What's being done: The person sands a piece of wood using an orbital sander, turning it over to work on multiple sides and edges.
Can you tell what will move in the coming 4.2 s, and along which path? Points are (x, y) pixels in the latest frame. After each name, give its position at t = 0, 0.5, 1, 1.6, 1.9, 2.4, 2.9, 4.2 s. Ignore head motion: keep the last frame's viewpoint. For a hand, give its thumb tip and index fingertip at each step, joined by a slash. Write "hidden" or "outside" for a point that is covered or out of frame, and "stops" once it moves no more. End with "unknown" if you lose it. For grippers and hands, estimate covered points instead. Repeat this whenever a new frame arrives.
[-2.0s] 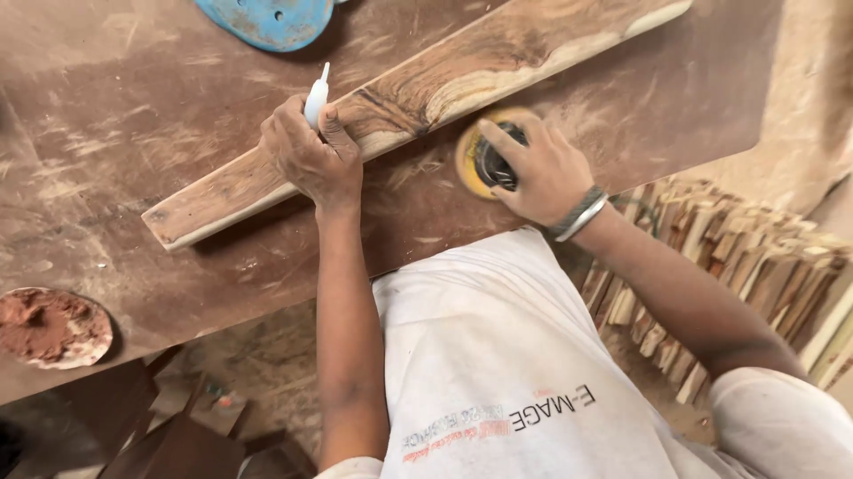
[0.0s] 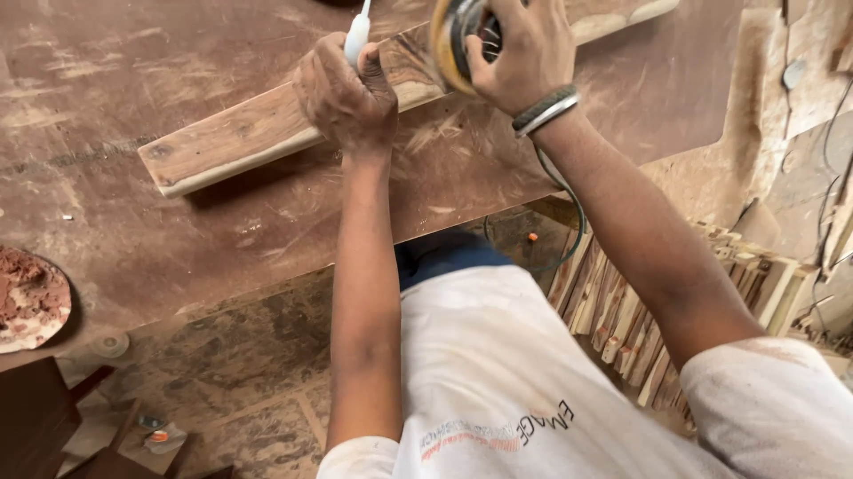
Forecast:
yellow and black orbital sander: (467, 40) (452, 51) (544, 30) outside outside (485, 44) outside (594, 170)
small white glue bottle: (356, 39) (359, 33) (354, 36) (319, 74) (327, 58) (350, 65) outside (334, 48)
left hand: (371, 44)/(351, 45) (372, 44)/(332, 30) (365, 44)/(342, 47) (336, 74)/(305, 77) (348, 63)/(331, 84) (374, 31)/(356, 52) outside/(327, 20) (359, 49)/(338, 57)
right hand: (479, 39)/(497, 10) (458, 28)/(477, 19) outside/(570, 7) outside outside (455, 76)/outside (488, 35)/outside (584, 192)/(640, 133)

